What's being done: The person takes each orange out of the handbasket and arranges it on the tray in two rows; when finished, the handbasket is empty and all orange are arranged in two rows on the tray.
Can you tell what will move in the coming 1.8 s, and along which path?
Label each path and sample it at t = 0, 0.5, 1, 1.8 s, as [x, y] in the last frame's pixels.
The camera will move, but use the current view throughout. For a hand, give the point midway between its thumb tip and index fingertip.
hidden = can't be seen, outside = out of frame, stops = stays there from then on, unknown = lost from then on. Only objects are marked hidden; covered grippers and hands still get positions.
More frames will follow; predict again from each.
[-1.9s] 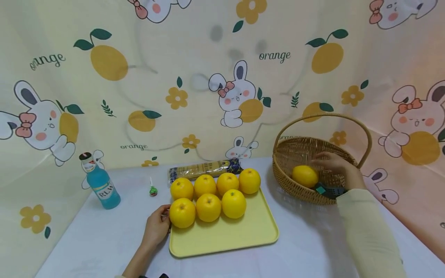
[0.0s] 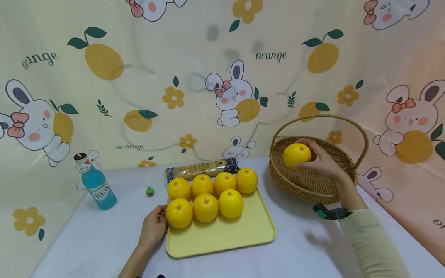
yellow orange: [297, 157] [281, 162] [263, 188] [254, 199]
right hand: [300, 154] [285, 160] [265, 186] [257, 197]

